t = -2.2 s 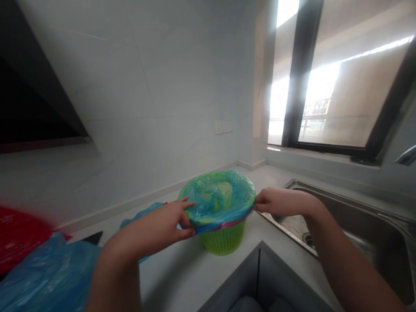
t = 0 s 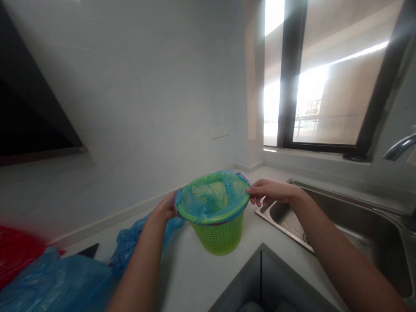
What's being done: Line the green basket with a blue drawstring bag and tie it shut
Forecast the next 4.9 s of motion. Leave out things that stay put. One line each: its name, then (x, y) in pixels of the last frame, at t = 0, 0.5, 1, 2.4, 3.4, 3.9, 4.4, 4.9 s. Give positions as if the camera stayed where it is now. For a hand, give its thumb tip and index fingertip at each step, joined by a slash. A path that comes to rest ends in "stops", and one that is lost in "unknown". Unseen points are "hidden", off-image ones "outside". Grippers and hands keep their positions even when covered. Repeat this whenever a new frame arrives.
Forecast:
right hand: (245, 191)/(254, 202) (242, 181)/(252, 190) (243, 176)/(243, 181) (245, 180)/(255, 183) (245, 184)/(257, 199) (248, 181)/(262, 196) (238, 166)/(240, 173) (231, 173)/(236, 175)

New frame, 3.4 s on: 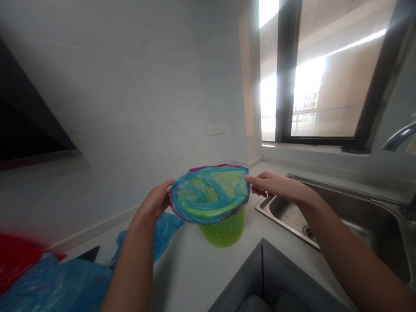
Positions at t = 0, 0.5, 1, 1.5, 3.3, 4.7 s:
blue drawstring bag: (209, 193) (210, 191) (217, 194) (216, 194) (213, 184) (211, 184)
left hand: (177, 183)/(177, 184) (178, 183)/(171, 167) (188, 190)/(177, 171) (181, 201)/(176, 212) (160, 177)/(155, 175) (166, 173)/(144, 158)
right hand: (243, 181)/(255, 195) (245, 178)/(259, 193) (236, 163)/(238, 170) (229, 170)/(234, 172) unknown

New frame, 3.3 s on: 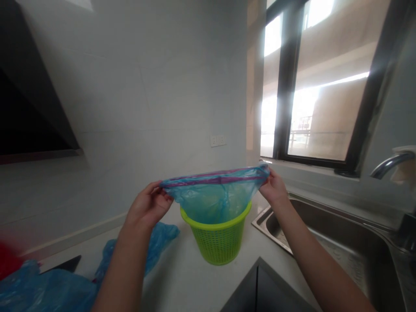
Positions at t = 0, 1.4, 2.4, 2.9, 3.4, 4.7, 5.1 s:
blue drawstring bag: (216, 196) (214, 196) (218, 204) (218, 202) (216, 205) (236, 209) (235, 210)
left hand: (164, 185)/(161, 182) (174, 182)/(155, 165) (188, 189)/(171, 165) (165, 182)/(160, 187) unknown

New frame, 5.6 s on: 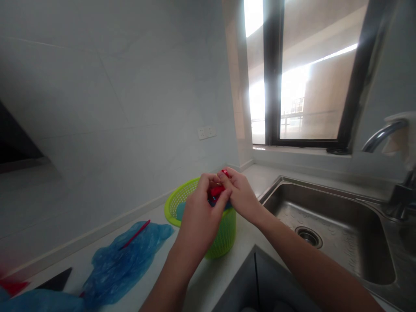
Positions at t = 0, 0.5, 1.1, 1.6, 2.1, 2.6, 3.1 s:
blue drawstring bag: (218, 199) (220, 205) (205, 208) (200, 200) (203, 199) (202, 194) (203, 201)
left hand: (228, 190)/(223, 187) (213, 187)/(216, 186) (206, 191)/(204, 202) (177, 181)/(176, 176) (162, 178)/(162, 180) (161, 179)/(152, 176) (188, 179)/(177, 171)
right hand: (217, 173)/(222, 185) (216, 184)/(222, 181) (215, 188)/(207, 193) (223, 185)/(230, 196) (240, 172)/(242, 178) (241, 158)/(236, 155) (228, 171)/(217, 166)

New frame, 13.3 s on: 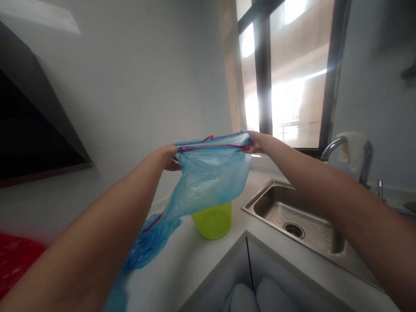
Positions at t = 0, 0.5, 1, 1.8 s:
blue drawstring bag: (208, 178) (203, 182) (212, 185) (212, 186)
right hand: (239, 133)/(239, 141) (211, 172)/(209, 180) (229, 164)/(227, 161) (234, 175)/(233, 182)

